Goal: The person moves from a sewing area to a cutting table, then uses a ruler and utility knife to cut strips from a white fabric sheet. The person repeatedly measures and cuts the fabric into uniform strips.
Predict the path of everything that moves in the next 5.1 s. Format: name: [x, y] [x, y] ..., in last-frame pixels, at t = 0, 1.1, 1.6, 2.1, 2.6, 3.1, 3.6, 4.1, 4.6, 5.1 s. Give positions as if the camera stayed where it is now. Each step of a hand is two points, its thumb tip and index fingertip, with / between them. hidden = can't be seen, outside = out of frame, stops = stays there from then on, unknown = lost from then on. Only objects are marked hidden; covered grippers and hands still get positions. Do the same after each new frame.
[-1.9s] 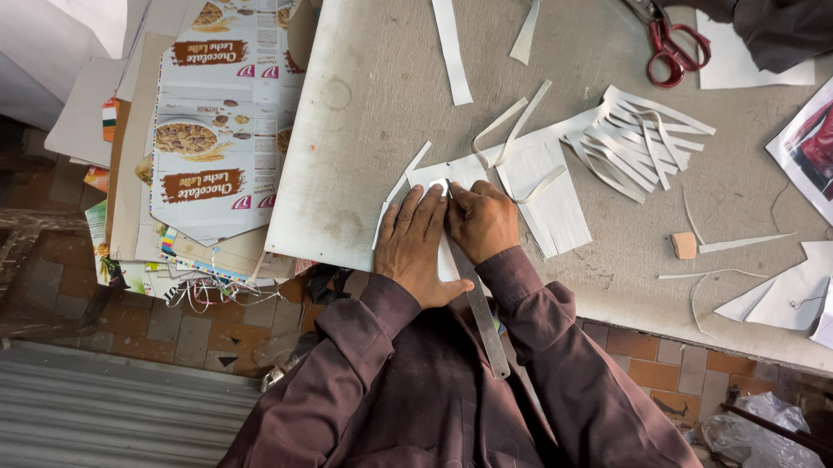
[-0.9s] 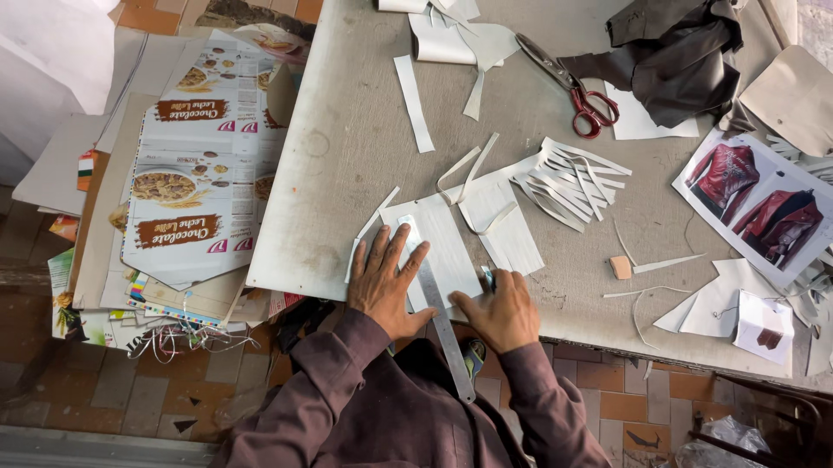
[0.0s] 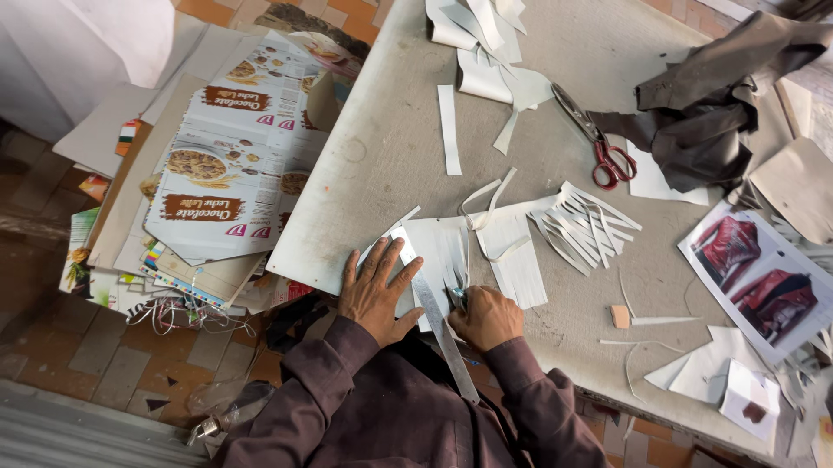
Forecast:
steel ruler: [435, 316] [433, 298] [366, 166] [366, 166] [366, 166] [366, 166] [364, 172] [361, 175] [441, 259] [468, 306]
teal utility knife: [457, 298] [523, 196] [521, 192] [538, 179] [558, 164] [517, 257] [532, 295] [489, 319] [470, 345] [514, 404]
white fringed fabric sheet: [505, 237] [477, 228] [481, 223] [491, 209] [516, 184] stops
left hand: [420, 311]/[419, 257] [424, 299]/[416, 280] [427, 209]/[413, 181] [450, 211]/[440, 203] [431, 200]/[432, 173] [465, 310]/[457, 256] [327, 236]/[303, 216] [359, 196]/[336, 199] [442, 292]/[434, 306] [433, 207]/[455, 193]
right hand: [452, 311]/[471, 314] [508, 209]/[514, 193] [509, 196]/[518, 188] unknown

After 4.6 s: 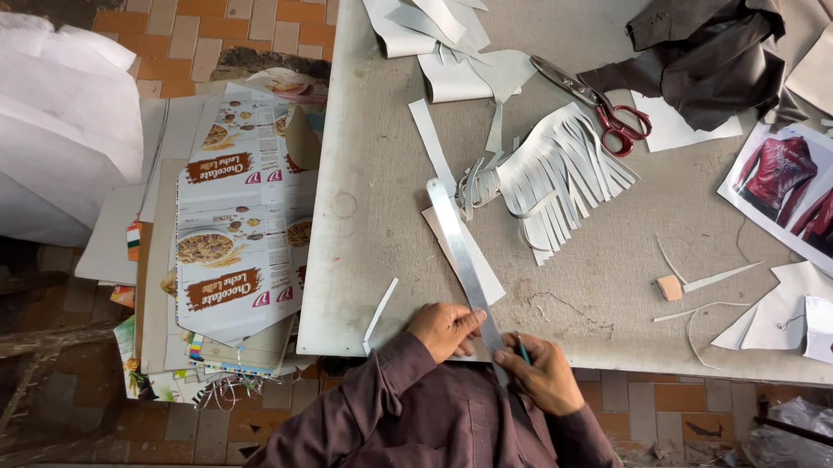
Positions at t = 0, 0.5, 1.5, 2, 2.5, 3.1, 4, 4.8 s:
steel ruler: [469, 277] [509, 316] [471, 235] [471, 287] [486, 298] stops
teal utility knife: [523, 351] [583, 391] [606, 330] [543, 374] [560, 386] stops
left hand: [479, 309]/[475, 323] [446, 226]/[463, 206] [472, 265]/[476, 265] [467, 279]/[468, 285] [463, 280]/[441, 232] [471, 290]/[443, 230] stops
right hand: [499, 356]/[495, 352] [560, 391]/[554, 389] [582, 316]/[584, 295] [519, 373]/[512, 366] [534, 383]/[532, 382] stops

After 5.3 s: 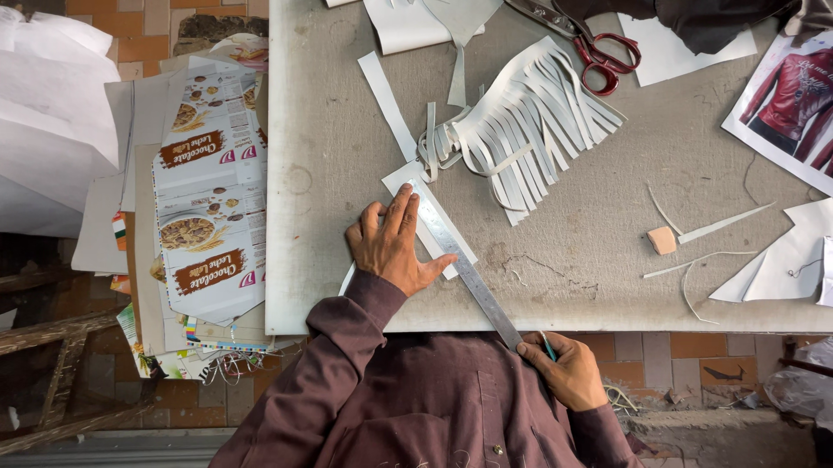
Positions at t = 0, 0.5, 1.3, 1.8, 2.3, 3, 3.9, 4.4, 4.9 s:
teal utility knife: [548, 347] [544, 299] [438, 197] [429, 195] [441, 215] [501, 294] [498, 297] [502, 288] [504, 270]
right hand: [524, 347]/[524, 343] [544, 311]/[543, 297] [431, 202]/[433, 185] [424, 196]/[424, 183] [442, 220]/[438, 210] [505, 302]/[506, 286] [501, 306]/[502, 288] [503, 298]/[505, 279] [505, 281]/[506, 263]

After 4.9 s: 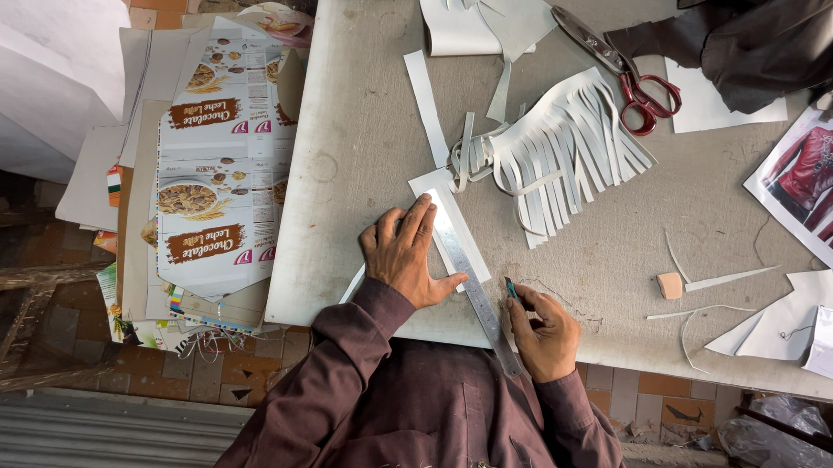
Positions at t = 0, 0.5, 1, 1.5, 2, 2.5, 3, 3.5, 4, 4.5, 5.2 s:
teal utility knife: [512, 291] [478, 233] [447, 204] [446, 214] [469, 235] [447, 203] [452, 219] [493, 311] [501, 312] stops
right hand: [512, 302]/[515, 284] [478, 244]/[481, 228] [443, 207]/[444, 191] [446, 220]/[445, 209] [471, 244]/[471, 228] [441, 201]/[442, 188] [452, 219]/[448, 209] [497, 316]/[494, 301] [504, 321]/[507, 306] stops

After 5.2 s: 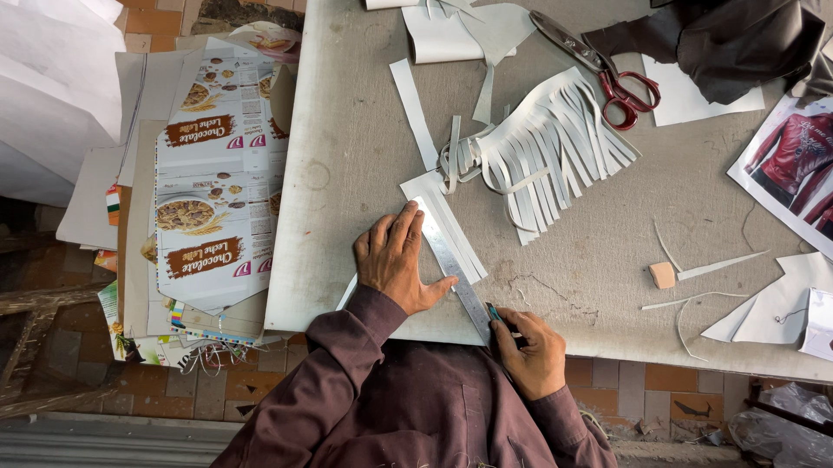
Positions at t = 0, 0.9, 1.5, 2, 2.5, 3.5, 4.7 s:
teal utility knife: [495, 315] [432, 205] [431, 213] [482, 305] [491, 317] [489, 320] [425, 212]
right hand: [497, 323]/[497, 309] [426, 208]/[429, 193] [428, 210]/[427, 201] [484, 310]/[485, 300] [496, 326]/[496, 310] [491, 325]/[491, 311] [421, 214]/[422, 199]

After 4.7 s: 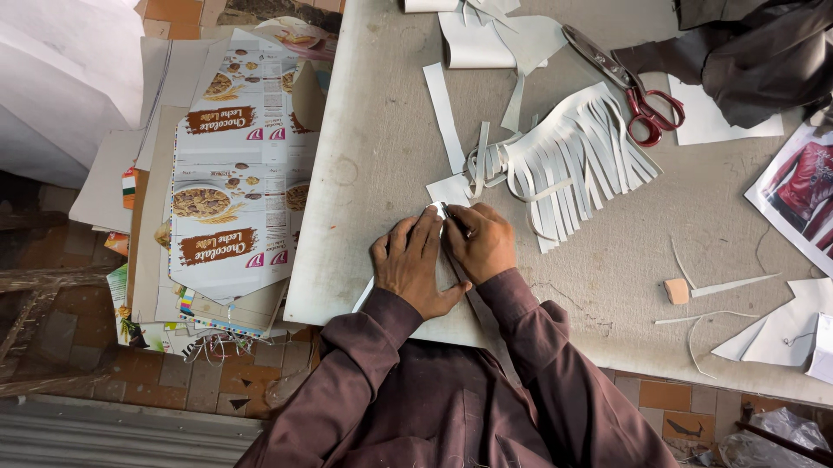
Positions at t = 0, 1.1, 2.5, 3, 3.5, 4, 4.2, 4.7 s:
steel ruler: [475, 296] [472, 294] [473, 291] [479, 282] [667, 265] [695, 212] [691, 208] [686, 210]
teal utility knife: [449, 214] [467, 262] [483, 291] [512, 338] [670, 344] [704, 274] [696, 267] [693, 272]
white fringed fabric sheet: [536, 168] [536, 168] [536, 168] [536, 168] [536, 164] [614, 129] [644, 80] hidden
left hand: [466, 287]/[434, 220] [459, 290]/[436, 220] [465, 289]/[436, 220] [462, 239]/[444, 213] [452, 191]/[435, 179] [508, 23]/[493, 41] outside unknown
right hand: [445, 217]/[447, 202] [467, 268]/[467, 256] [482, 299]/[484, 281] [501, 358]/[520, 326] [654, 341]/[670, 337] [695, 277]/[708, 262] [687, 274]/[706, 259] [687, 278]/[701, 265]

